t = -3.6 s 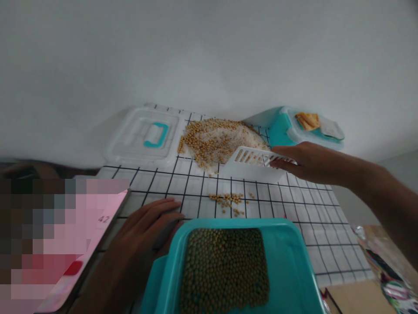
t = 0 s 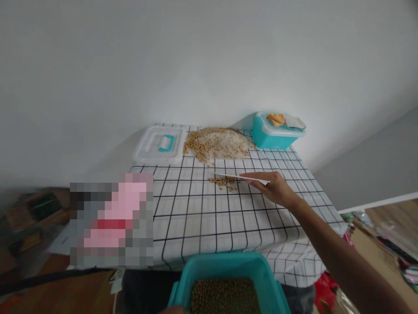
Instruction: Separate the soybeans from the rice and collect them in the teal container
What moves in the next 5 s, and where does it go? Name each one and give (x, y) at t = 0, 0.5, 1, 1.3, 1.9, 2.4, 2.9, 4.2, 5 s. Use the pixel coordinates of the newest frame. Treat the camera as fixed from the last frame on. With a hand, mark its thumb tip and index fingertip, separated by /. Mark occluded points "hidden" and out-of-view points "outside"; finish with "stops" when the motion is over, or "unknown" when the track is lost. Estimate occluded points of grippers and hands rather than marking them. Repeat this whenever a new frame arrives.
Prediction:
white slotted plastic scraper: (239, 178) (231, 189) (239, 208) (241, 199) (237, 214) (240, 221) (244, 235) (265, 253) (251, 194)
open teal container: hidden hidden (238, 306) (241, 309) (239, 301) (239, 301) (239, 297) (239, 296) (247, 304)
small cluster of soybeans: (223, 183) (225, 193) (227, 205) (229, 213) (228, 231) (233, 236) hidden hidden hidden
right hand: (250, 183)/(241, 175) (250, 192)/(237, 186) (257, 215)/(242, 208) (256, 205)/(242, 196) (259, 224)/(241, 214) (259, 234)/(243, 221) (264, 247)/(247, 233) (285, 266)/(268, 251) (266, 204)/(253, 191)

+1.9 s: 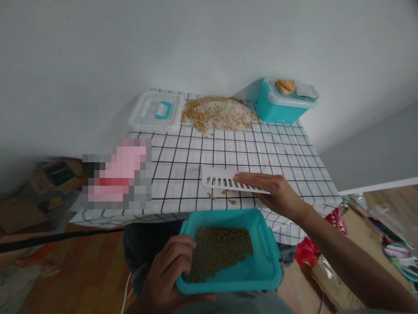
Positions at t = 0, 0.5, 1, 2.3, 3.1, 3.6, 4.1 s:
white slotted plastic scraper: (232, 180) (233, 186) (237, 198) (255, 213) (247, 161) (258, 218) hidden
open teal container: (229, 251) (229, 252) (229, 249) (230, 248) (235, 254) (237, 294) (222, 205)
left hand: (209, 297)/(186, 279) (211, 295)/(189, 280) (212, 292)/(190, 280) (212, 284)/(192, 279) (220, 303)/(197, 289) outside (196, 252)/(166, 250)
right hand: (253, 191)/(235, 179) (252, 199)/(237, 186) (255, 210)/(240, 195) (273, 225)/(258, 211) (262, 170)/(250, 159) (283, 229)/(268, 218) unknown

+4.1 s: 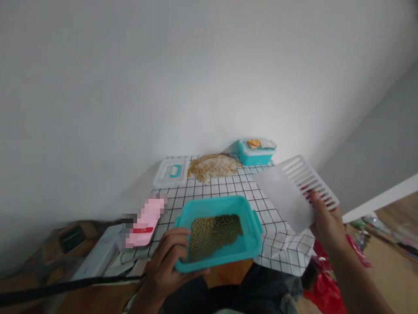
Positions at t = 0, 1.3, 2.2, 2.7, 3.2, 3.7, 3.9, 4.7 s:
white slotted plastic scraper: hidden (199, 178) (212, 166) (215, 164) (214, 161) (214, 157) (214, 154) (206, 171)
open teal container: (217, 232) hidden (209, 233) stops

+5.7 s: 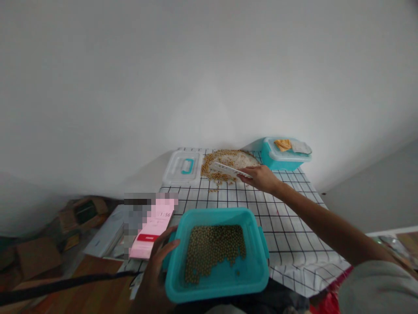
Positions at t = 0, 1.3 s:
right hand: (240, 178)/(235, 173) (234, 167)/(236, 171)

